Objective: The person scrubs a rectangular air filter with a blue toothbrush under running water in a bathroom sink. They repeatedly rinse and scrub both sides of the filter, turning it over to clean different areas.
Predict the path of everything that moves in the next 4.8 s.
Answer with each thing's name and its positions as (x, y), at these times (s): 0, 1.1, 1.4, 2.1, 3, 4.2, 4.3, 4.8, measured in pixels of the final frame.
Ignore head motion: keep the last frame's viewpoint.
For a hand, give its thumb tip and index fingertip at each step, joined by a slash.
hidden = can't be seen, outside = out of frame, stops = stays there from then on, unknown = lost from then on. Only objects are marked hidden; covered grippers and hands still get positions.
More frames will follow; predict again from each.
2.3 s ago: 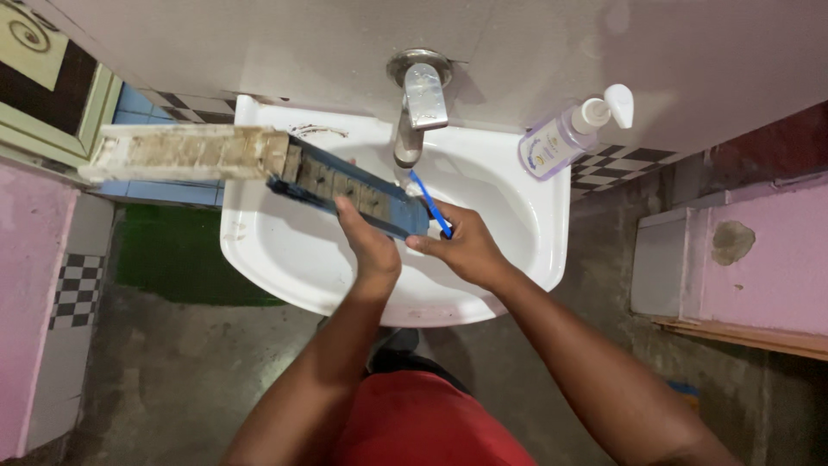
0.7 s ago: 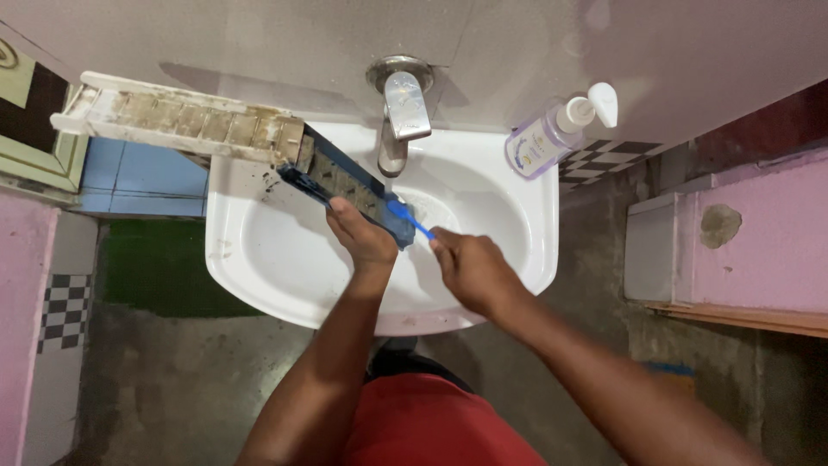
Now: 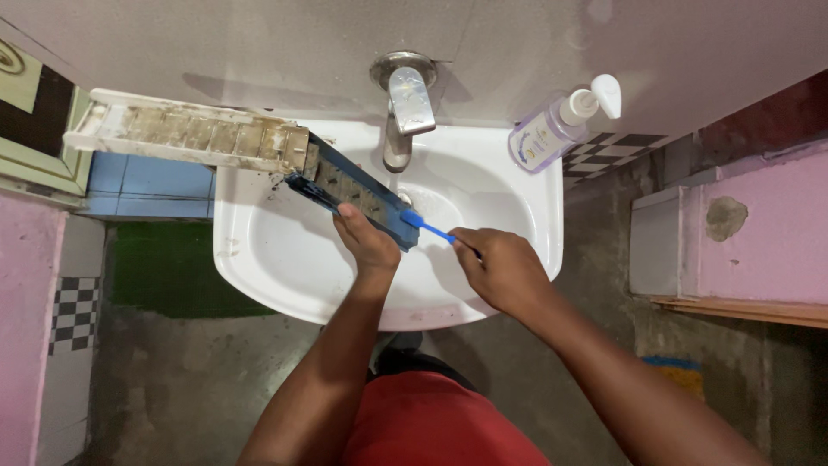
blue and white hinged filter: (287, 150) (285, 148) (277, 151) (272, 152) (309, 192) (364, 164) stops
blue toothbrush: (440, 233) (462, 211) (426, 244) (426, 227) (466, 224) (419, 195) (429, 213) (424, 203)
left hand: (344, 207)/(360, 173) (340, 204)/(362, 180) (326, 208)/(352, 176) (328, 203)/(347, 172) (350, 222)/(381, 200) (380, 203)/(409, 200) stops
right hand: (457, 247)/(450, 237) (471, 223)/(476, 230) (443, 269)/(428, 235) (437, 250)/(423, 222) (480, 239)/(473, 230) (430, 205)/(433, 214) (439, 220)/(443, 227) (434, 212)/(436, 221)

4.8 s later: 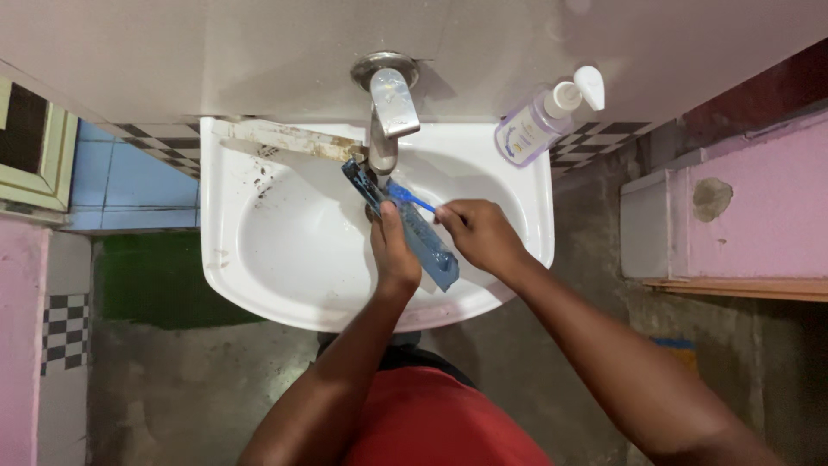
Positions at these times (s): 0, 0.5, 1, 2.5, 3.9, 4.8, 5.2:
blue and white hinged filter: (362, 168) (345, 167) (369, 187) (345, 196) (364, 227) (370, 211) (354, 219)
blue toothbrush: (426, 206) (438, 225) (445, 217) (414, 237) (453, 227) (430, 210) (408, 205)
left hand: (380, 206)/(407, 204) (372, 205)/(402, 205) (393, 215)/(424, 197) (298, 178)/(338, 172) (360, 221)/(333, 204) (371, 241)/(348, 210) (377, 124)/(381, 81)
right hand: (436, 214)/(438, 223) (450, 229)/(451, 236) (446, 275)/(453, 211) (419, 252)/(424, 245) (430, 223)/(430, 235) (385, 206)/(403, 207) (359, 204)/(382, 200)

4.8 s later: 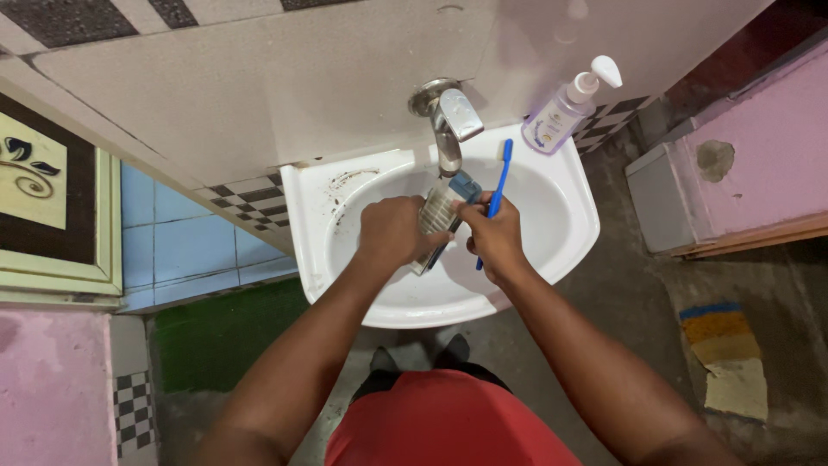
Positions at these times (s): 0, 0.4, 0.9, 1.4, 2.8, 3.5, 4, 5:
blue and white hinged filter: (440, 214) (427, 224) (455, 208) (471, 218) (415, 230) (436, 226) (444, 245) (404, 233)
blue toothbrush: (495, 201) (474, 201) (517, 205) (538, 252) (455, 269) (482, 264) (543, 255) (503, 231)
left hand: (446, 240)/(418, 218) (456, 129)/(451, 93) (444, 145)/(449, 115) (430, 275)/(375, 211) (437, 258)/(414, 205) (446, 255)/(437, 205) (488, 288)/(514, 224) (360, 252)/(409, 210)
right hand: (455, 205)/(468, 204) (431, 209)/(447, 202) (478, 201)/(494, 197) (529, 219)/(526, 237) (465, 295)/(462, 265) (495, 283)/(493, 268) (514, 265)/(510, 249) (500, 254)/(493, 264)

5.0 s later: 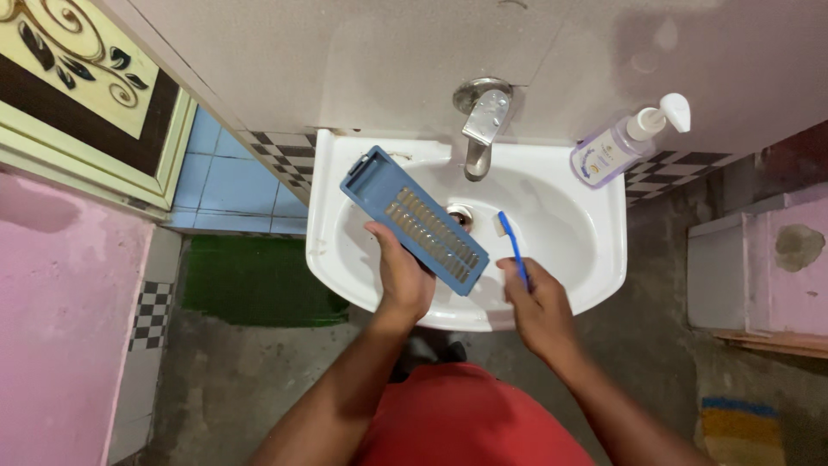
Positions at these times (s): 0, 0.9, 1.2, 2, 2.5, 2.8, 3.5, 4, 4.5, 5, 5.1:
blue and white hinged filter: (414, 220) (415, 222) (417, 223) (429, 222) (422, 229) (419, 228) (420, 222) (405, 215) (404, 214) (368, 178) (364, 177)
blue toothbrush: (515, 249) (456, 249) (456, 252) (439, 238) (428, 249) (423, 250) (440, 195) (426, 262) (427, 211) (446, 251) (442, 259)
left hand: (366, 225)/(427, 201) (381, 212)/(423, 198) (382, 210)/(421, 201) (399, 206)/(441, 203) (400, 201)/(448, 196) (391, 199)/(434, 197) (389, 197)/(435, 205) (370, 185)/(419, 193) (373, 185)/(419, 192) (325, 159)/(383, 149) (327, 163)/(382, 152)
right hand: (504, 270)/(495, 278) (459, 268)/(469, 282) (458, 273)/(463, 299) (444, 254)/(455, 273) (428, 249)/(442, 273) (430, 246)/(444, 271) (440, 226)/(453, 261) (425, 267)/(444, 289) (427, 235)/(442, 263) (457, 264)/(451, 282) (452, 273)/(447, 286)

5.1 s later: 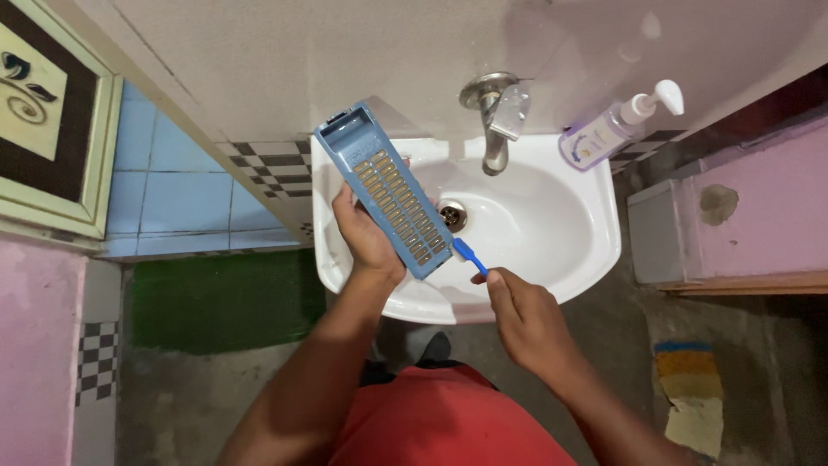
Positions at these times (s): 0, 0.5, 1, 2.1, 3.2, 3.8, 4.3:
blue and white hinged filter: (384, 190) (392, 198) (392, 206) (413, 215) (465, 240) (473, 250) (469, 254)
blue toothbrush: (476, 263) (436, 263) (451, 264) (535, 249) (556, 250) (528, 235) (513, 255)
left hand: (344, 180)/(398, 162) (353, 198)/(407, 188) (359, 208)/(388, 191) (387, 203)/(412, 192) (431, 264)/(418, 201) (391, 239)/(386, 220) (387, 239)/(383, 225)
right hand: (493, 277)/(483, 289) (447, 284)/(456, 303) (454, 285)/(459, 303) (499, 271)/(519, 275) (521, 249)/(525, 255) (510, 262)/(519, 254) (506, 274)/(514, 250)

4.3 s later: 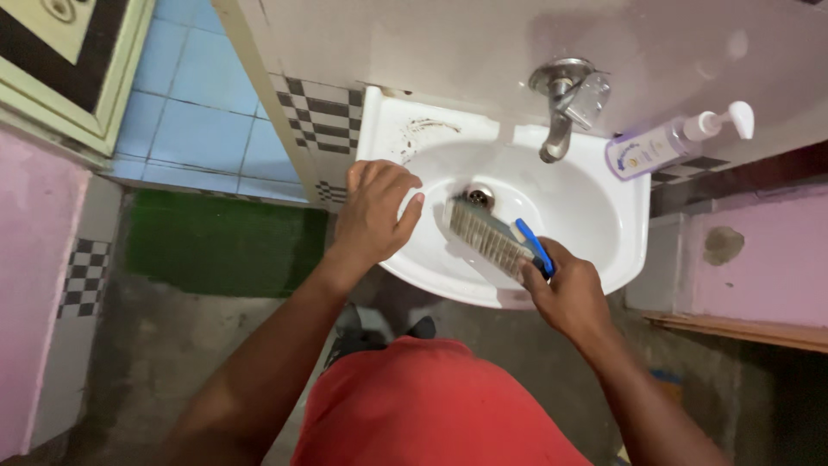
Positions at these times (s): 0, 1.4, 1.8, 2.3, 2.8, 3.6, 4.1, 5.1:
blue and white hinged filter: (493, 237) (474, 220) (490, 219) (509, 229) (534, 184) (501, 197) (469, 185) (482, 150)
blue toothbrush: (537, 247) (509, 283) (533, 281) (551, 285) (618, 307) (618, 263) (587, 220) (591, 72)
left hand: (421, 201)/(419, 188) (470, 222)/(487, 207) (498, 294)/(502, 228) (482, 302)/(491, 233) (421, 227)/(431, 217) (373, 158)/(386, 160) (385, 154)/(392, 160) (490, 86)/(454, 66)
right hand: (526, 264)/(538, 243) (482, 305)/(498, 273) (503, 300)/(513, 273) (530, 303)/(525, 283) (630, 298)/(597, 304) (638, 227)/(602, 245) (569, 210)/(566, 225) (583, 124)/(583, 87)

